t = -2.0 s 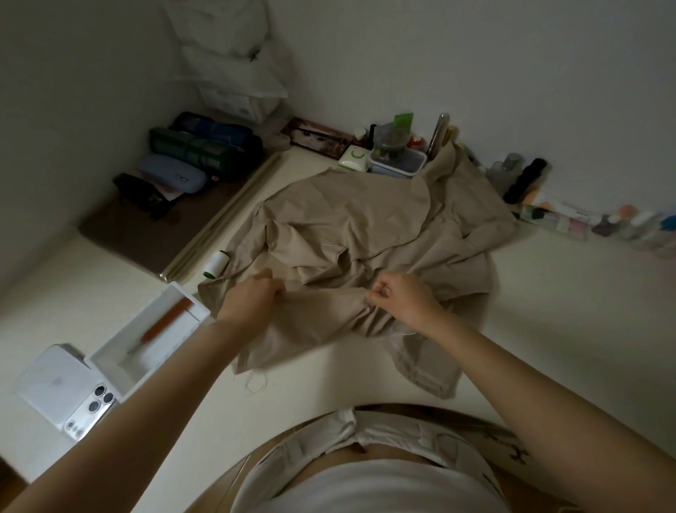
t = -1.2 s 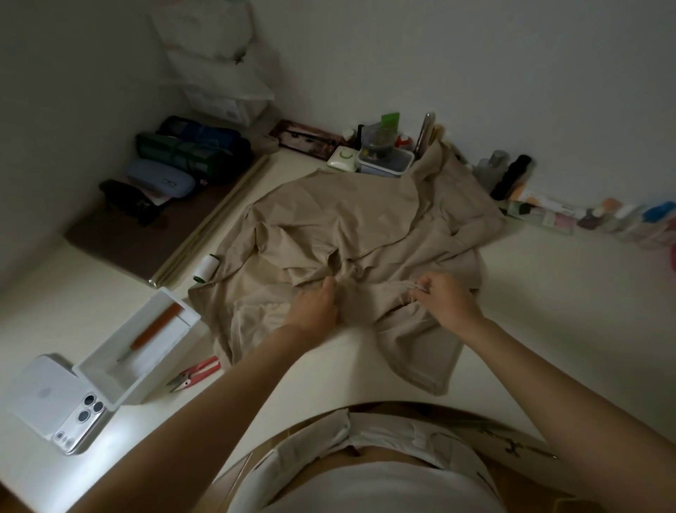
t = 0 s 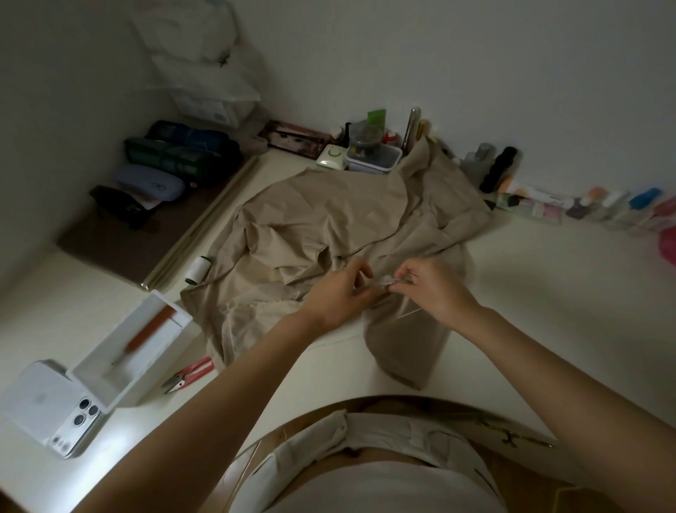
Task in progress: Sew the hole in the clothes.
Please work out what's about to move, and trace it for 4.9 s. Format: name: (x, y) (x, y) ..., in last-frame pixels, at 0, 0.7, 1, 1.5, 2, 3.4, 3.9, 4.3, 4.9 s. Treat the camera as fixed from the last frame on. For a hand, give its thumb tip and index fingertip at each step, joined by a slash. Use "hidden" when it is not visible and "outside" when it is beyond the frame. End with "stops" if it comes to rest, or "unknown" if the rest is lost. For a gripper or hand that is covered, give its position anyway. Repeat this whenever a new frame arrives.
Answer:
sewing needle with white thread: (397, 280) (378, 274) (366, 280) (364, 272) (363, 270) (354, 265) (372, 248) (405, 240) (356, 244)
left hand: (382, 285)/(370, 278) (356, 263)/(353, 270) (355, 260)/(348, 272) (356, 265)/(349, 276) (356, 270)/(357, 271) (343, 273)/(346, 268) (354, 304)/(360, 282) (335, 231)/(350, 243) (351, 235)/(361, 250)
right hand: (387, 288)/(392, 281) (386, 280)/(376, 294) (376, 284)/(366, 296) (373, 275)/(363, 288) (367, 273)/(362, 288) (359, 254)/(351, 266) (381, 217)/(366, 222) (412, 240)/(397, 242) (354, 241)/(342, 247)

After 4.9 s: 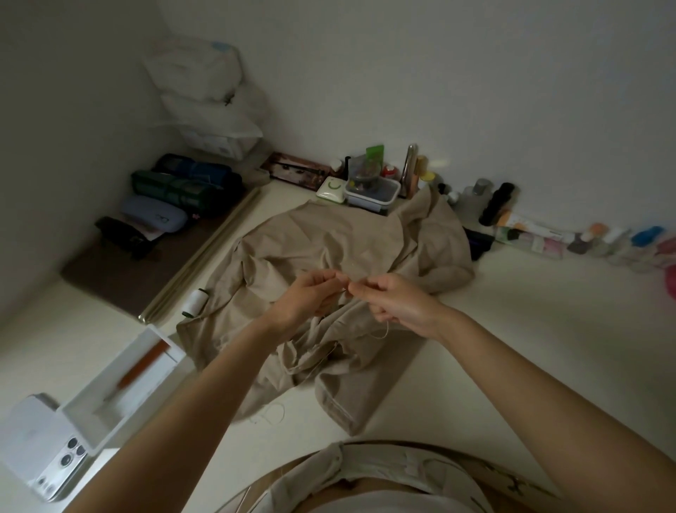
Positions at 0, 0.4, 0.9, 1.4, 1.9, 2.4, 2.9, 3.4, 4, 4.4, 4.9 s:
beige garment: (332, 296) (332, 296) (332, 296) (332, 296) (332, 296) (332, 296) (331, 294) (327, 292) (324, 296) (325, 299) (321, 307)
sewing needle with white thread: (350, 286) (410, 293) (408, 265) (409, 279) (421, 290) (416, 276) (350, 290) (340, 290) (338, 293) (335, 295) (331, 314)
left hand: (344, 275)/(353, 292) (335, 278)/(343, 293) (354, 275)/(366, 289) (351, 282)/(357, 296) (365, 281)/(372, 292) (335, 277)/(323, 285) (322, 319)/(321, 319) (314, 289)/(323, 290) (314, 291)/(318, 292) (318, 296)/(319, 299) (319, 312)/(317, 318)
right hand: (347, 283)/(336, 287) (406, 286)/(402, 293) (388, 273)/(388, 270) (390, 275)/(388, 287) (410, 288)/(412, 296) (425, 269)/(411, 277) (357, 282)/(348, 287) (353, 290)/(343, 294) (349, 289)/(342, 293) (345, 292)/(338, 296) (337, 310)/(330, 315)

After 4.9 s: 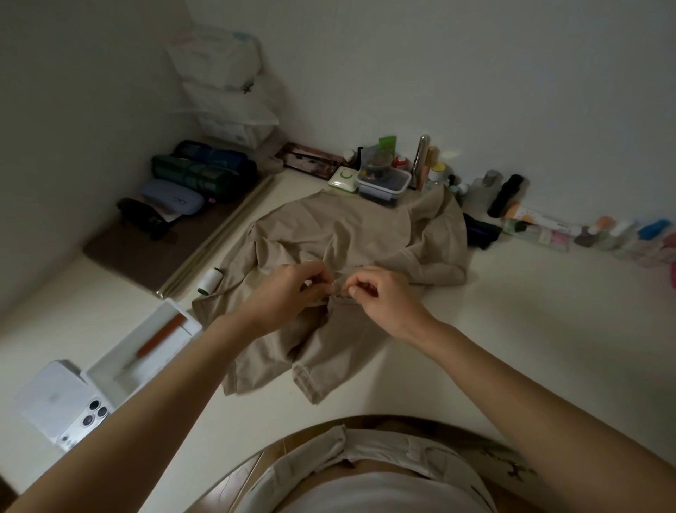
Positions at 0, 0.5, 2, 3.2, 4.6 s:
beige garment: (336, 278) (324, 292) (312, 323) (320, 312) (310, 336)
sewing needle with white thread: (343, 289) (322, 309) (271, 318) (256, 314) (320, 436)
left hand: (332, 286)/(330, 290) (308, 307)/(310, 305) (284, 323)/(286, 332) (250, 307)/(252, 314) (187, 393)/(197, 394)
right hand: (349, 285)/(342, 289) (340, 302)/(323, 308) (277, 320)/(273, 310) (255, 317)/(267, 320) (317, 430)/(299, 453)

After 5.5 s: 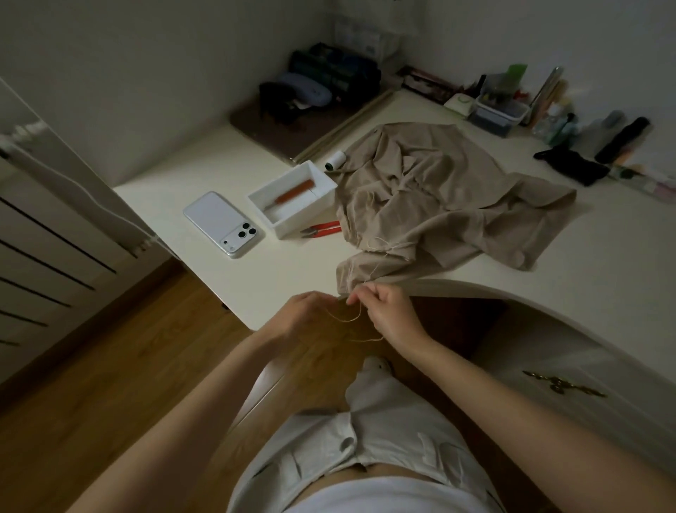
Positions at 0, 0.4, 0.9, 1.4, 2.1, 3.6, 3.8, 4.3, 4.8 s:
sewing needle with white thread: (357, 294) (370, 314) (407, 275) (385, 310) (406, 263) (449, 187) (452, 178) (458, 184) (473, 202)
left hand: (323, 294)/(341, 304) (368, 266)/(379, 277) (347, 357)/(353, 369) (392, 286)/(393, 294) (367, 287)/(369, 296) (389, 194)/(391, 191) (393, 190)/(389, 190) (409, 202)/(404, 201) (417, 192)/(405, 199)
right hand: (355, 285)/(348, 303) (367, 324)/(358, 327) (389, 268)/(378, 278) (376, 317)/(375, 330) (410, 261)/(414, 266) (449, 186)/(449, 190) (453, 177)/(453, 180) (444, 183)/(457, 179) (461, 212)/(476, 220)

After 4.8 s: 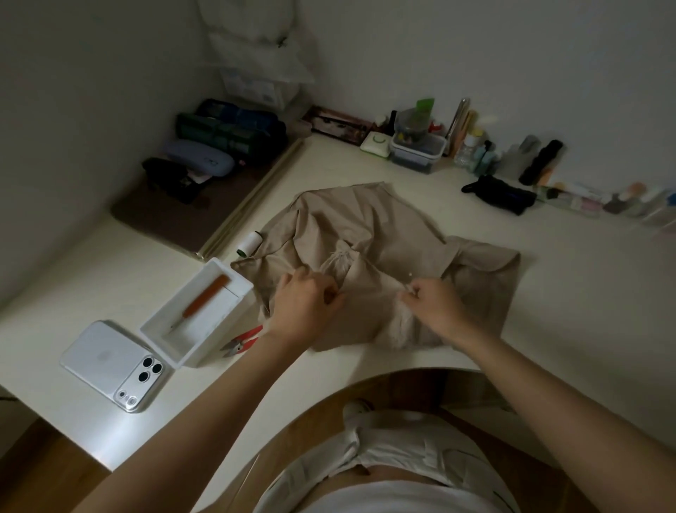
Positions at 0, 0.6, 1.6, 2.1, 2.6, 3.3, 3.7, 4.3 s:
sewing needle with white thread: (410, 279) (401, 251) (425, 275) (418, 277) (385, 250) (413, 244) (382, 268) (380, 274)
left hand: (344, 287)/(333, 296) (370, 311)/(345, 286) (393, 306)/(389, 318) (362, 310)/(361, 311) (365, 275)/(357, 273) (369, 267)/(365, 261) (358, 259)/(361, 278) (364, 268)/(364, 275)
right hand: (400, 290)/(417, 304) (385, 265)/(396, 245) (432, 264)/(418, 283) (391, 289)/(405, 281) (374, 271)/(380, 247) (403, 253)/(406, 255) (394, 271)/(379, 269) (385, 276)/(384, 287)

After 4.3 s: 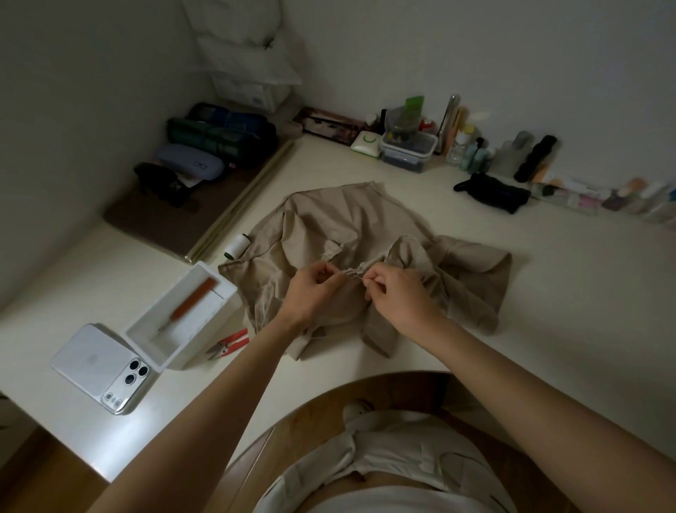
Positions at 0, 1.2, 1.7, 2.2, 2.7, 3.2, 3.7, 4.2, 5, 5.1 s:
sewing needle with white thread: (361, 276) (352, 274) (350, 267) (353, 269) (351, 266) (358, 242) (371, 245) (333, 269) (365, 271) (367, 276)
left hand: (345, 270)/(344, 278) (346, 278)/(350, 285) (342, 269)/(348, 267) (345, 271)/(351, 270) (334, 274)/(342, 267) (339, 306)/(342, 302) (324, 245)/(340, 258) (308, 224)/(327, 233) (321, 345)/(310, 363) (318, 334)/(308, 354)
right hand: (366, 279)/(365, 289) (356, 272)/(355, 278) (350, 267)/(350, 273) (354, 266)/(352, 263) (354, 257)/(358, 279) (355, 233)/(349, 249) (397, 225)/(391, 230) (322, 271)/(321, 273) (353, 276)/(356, 293) (354, 277)/(359, 293)

